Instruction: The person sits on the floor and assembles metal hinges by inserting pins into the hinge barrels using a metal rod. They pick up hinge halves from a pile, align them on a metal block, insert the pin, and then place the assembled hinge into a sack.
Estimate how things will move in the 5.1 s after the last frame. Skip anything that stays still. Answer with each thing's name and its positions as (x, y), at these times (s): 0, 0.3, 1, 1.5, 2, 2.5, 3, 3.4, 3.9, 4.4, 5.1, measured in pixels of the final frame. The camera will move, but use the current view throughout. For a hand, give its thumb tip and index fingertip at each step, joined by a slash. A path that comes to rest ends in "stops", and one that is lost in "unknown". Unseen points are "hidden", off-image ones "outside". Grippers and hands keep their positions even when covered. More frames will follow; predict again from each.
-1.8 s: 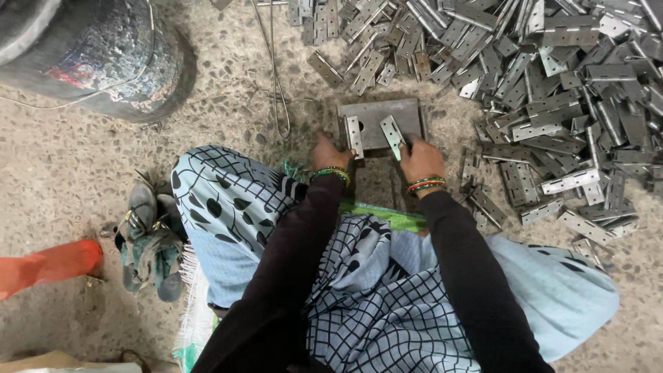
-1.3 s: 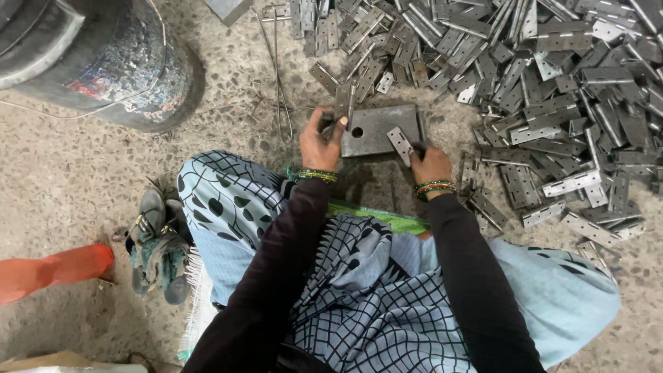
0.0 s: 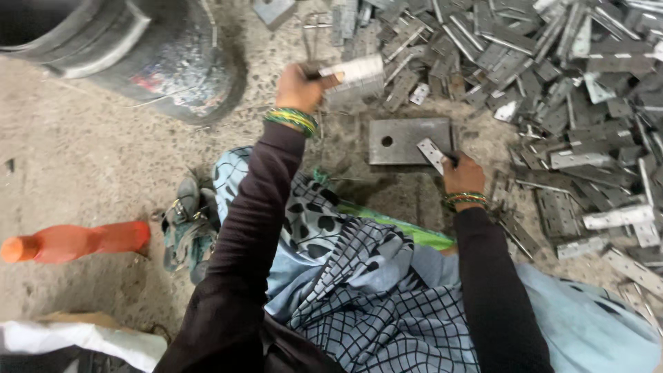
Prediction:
shiny steel hinge: (433, 155) (437, 156) (405, 122) hidden hidden hidden hidden hidden hidden hidden hidden
small bunch of steel hinges: (352, 81) (320, 98) (237, 142) hidden hidden hidden hidden hidden hidden hidden hidden
stack of steel hinges: hidden hidden hidden hidden hidden hidden hidden (459, 136) (424, 157) (418, 143) (396, 129)
left hand: (331, 74)/(321, 70) outside (218, 154)/(207, 138) (57, 349)/(73, 330) (325, 98)/(323, 88) (406, 145)/(410, 138) (409, 147)/(413, 141) (418, 149)/(410, 147) (424, 145)/(422, 148) (407, 122)/(417, 127) (400, 114)/(407, 116)
right hand: (445, 159)/(451, 155) (446, 160)/(455, 156) (403, 159)/(428, 163) (443, 158)/(462, 151) (583, 227)/(599, 219) (537, 226)/(555, 219) (478, 137)/(493, 133) (461, 157)/(463, 168) (435, 159)/(438, 171) (523, 209)/(540, 210) (526, 106)/(558, 73)

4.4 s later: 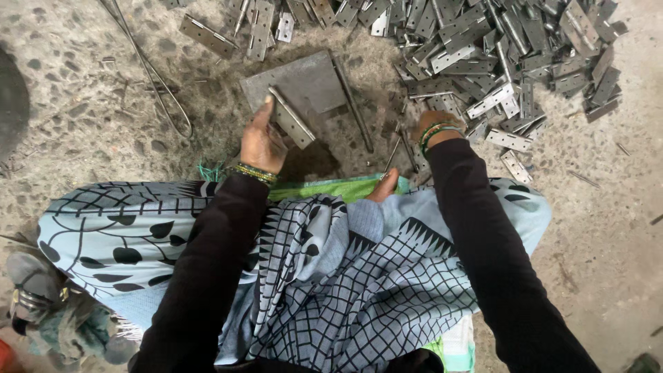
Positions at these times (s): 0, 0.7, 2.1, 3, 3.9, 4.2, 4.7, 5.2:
stack of steel hinges: (291, 118) (259, 115) (284, 130) (285, 125) (274, 121) (285, 122) (276, 121) (279, 119)
dark steel hinge: hidden (419, 35) (305, 114) hidden hidden hidden hidden hidden
grey steel hinge: hidden hidden hidden (378, 56) (298, 113) (313, 109) hidden hidden
grey steel hinge: (446, 116) (446, 116) (446, 116) (446, 116) (446, 116) (446, 116) (427, 109) (409, 103)
left hand: (267, 100)/(281, 97) (254, 97)/(263, 92) (280, 109)/(294, 111) (284, 109)/(286, 108) (297, 120)/(288, 114) (289, 115)/(285, 115) (282, 109)/(278, 108) (284, 109)/(274, 108)
right hand: (409, 133)/(421, 126) (389, 49)/(411, 6) (325, 128)/(319, 115) (380, 82)/(396, 51) (304, 133)/(307, 113) (322, 115)/(321, 110) (418, 113)/(432, 109) (415, 98)/(435, 82)

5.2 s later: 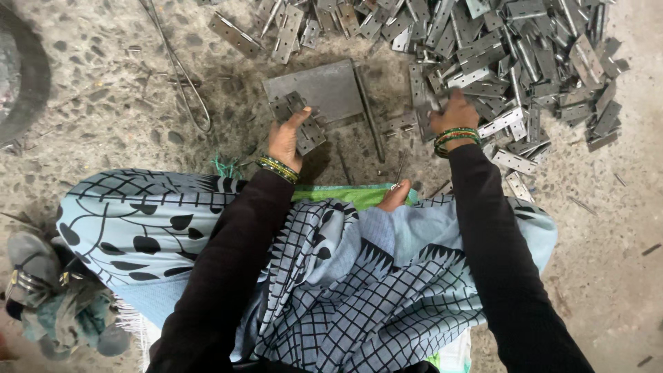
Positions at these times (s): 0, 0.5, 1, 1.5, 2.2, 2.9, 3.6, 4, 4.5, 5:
grey steel hinge: (428, 116) (340, 109) (355, 103) (324, 118) hidden hidden hidden hidden hidden hidden
narrow steel hinge: (417, 83) (417, 83) (417, 83) (417, 83) (412, 79) (367, 69) hidden hidden hidden hidden
folded steel hinges: hidden (462, 131) (462, 131) (462, 131) (462, 131) (462, 131) hidden hidden (449, 151) (408, 91)
left hand: (306, 112)/(293, 110) (299, 118)/(287, 114) (305, 118)/(293, 114) (316, 120)/(291, 114) (312, 124)/(309, 119) (312, 119)/(277, 128) (309, 119)/(307, 119) (316, 117)/(292, 123) (311, 119)/(301, 119) (315, 122)/(305, 120)
right hand: (429, 112)/(450, 99) (347, 118)/(339, 93) (354, 109)/(359, 101) (335, 130)/(347, 131) (383, 108)/(396, 93) (374, 107)/(377, 92) (413, 121)/(421, 117) (474, 156)/(486, 155) (456, 155)/(476, 134) (421, 101)/(425, 98)

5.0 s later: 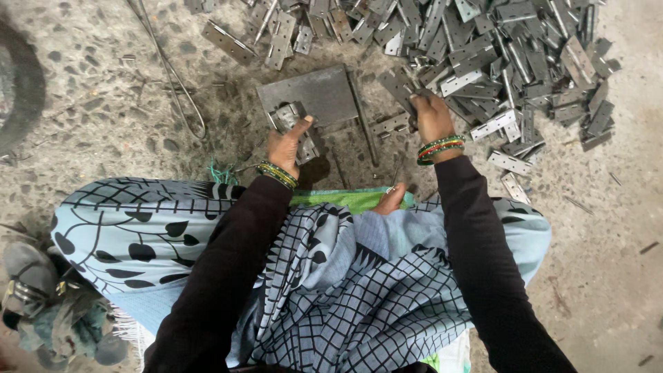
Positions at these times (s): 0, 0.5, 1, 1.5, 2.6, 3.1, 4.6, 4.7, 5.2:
folded steel hinges: (402, 89) (347, 112) (326, 110) hidden hidden hidden hidden hidden hidden
brownish steel hinge: hidden hidden hidden hidden (348, 111) (324, 116) hidden hidden hidden
dark brown steel hinge: hidden hidden hidden hidden hidden hidden (437, 32) (413, 60) (347, 95)
right hand: (415, 99)/(419, 96) (358, 102)/(361, 121) (343, 129)/(337, 116) (436, 121)/(465, 108) (360, 109)/(362, 111) (334, 120)/(329, 119) (441, 71)/(446, 52) (410, 78)/(414, 58) (358, 107)/(367, 100)

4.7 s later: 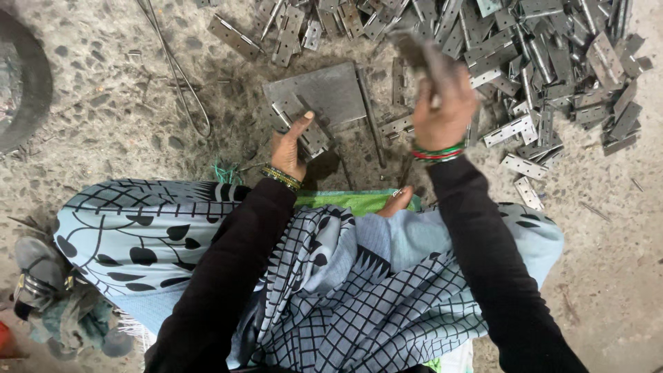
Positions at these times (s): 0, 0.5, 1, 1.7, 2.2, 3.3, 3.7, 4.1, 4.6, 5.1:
dark brown steel hinge: (423, 60) (352, 94) hidden hidden hidden hidden hidden hidden hidden hidden
dark folded steel hinges: hidden hidden hidden hidden (454, 115) (357, 101) (340, 111) (353, 102) (330, 117) (334, 106)
left hand: (308, 117)/(299, 111) (302, 114)/(298, 113) (306, 117)/(310, 105) (308, 122)/(313, 111) (303, 113)/(306, 107) (294, 114)/(291, 111) (295, 112)/(297, 109) (299, 113)/(301, 110) (303, 114)/(300, 111) (304, 121)/(294, 115)
right hand: (419, 79)/(424, 58) (364, 107)/(374, 99) (450, 109)/(473, 110) (396, 98)/(409, 95) (452, 109)/(461, 110) (361, 112)/(370, 87) (348, 115)/(353, 126) (362, 111)/(363, 122) (344, 127)/(349, 122) (346, 119)/(347, 111)

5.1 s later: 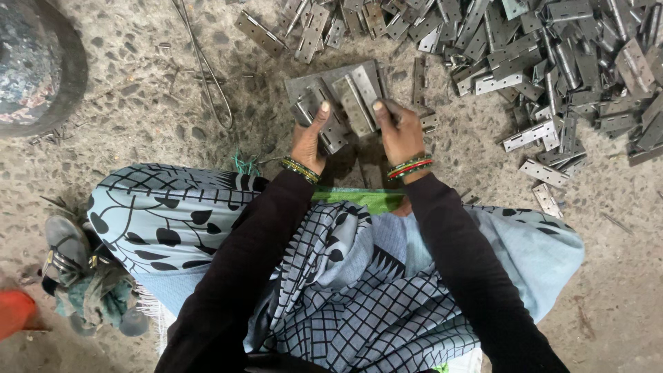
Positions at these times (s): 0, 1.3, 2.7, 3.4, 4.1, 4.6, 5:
metal rod: (383, 83) (386, 105) (379, 81) (387, 155) stops
stack of steel hinges: (321, 117) (341, 94) (338, 88) (165, 95) hidden hidden hidden
grey steel hinge: hidden hidden (422, 120) (431, 111) (440, 103) (520, 94) (546, 87)
left hand: (327, 114)/(317, 108) (359, 110)/(347, 74) (353, 107)/(340, 72) (150, 100)/(151, 81) (73, 52)/outside (415, 106)/(407, 88) (412, 87)/(404, 67)
right hand: (370, 114)/(370, 106) (405, 110)/(398, 122) (394, 118)/(394, 133) (410, 126)/(411, 105) (430, 114)/(442, 101) (519, 89)/(524, 90) (544, 86)/(546, 80)

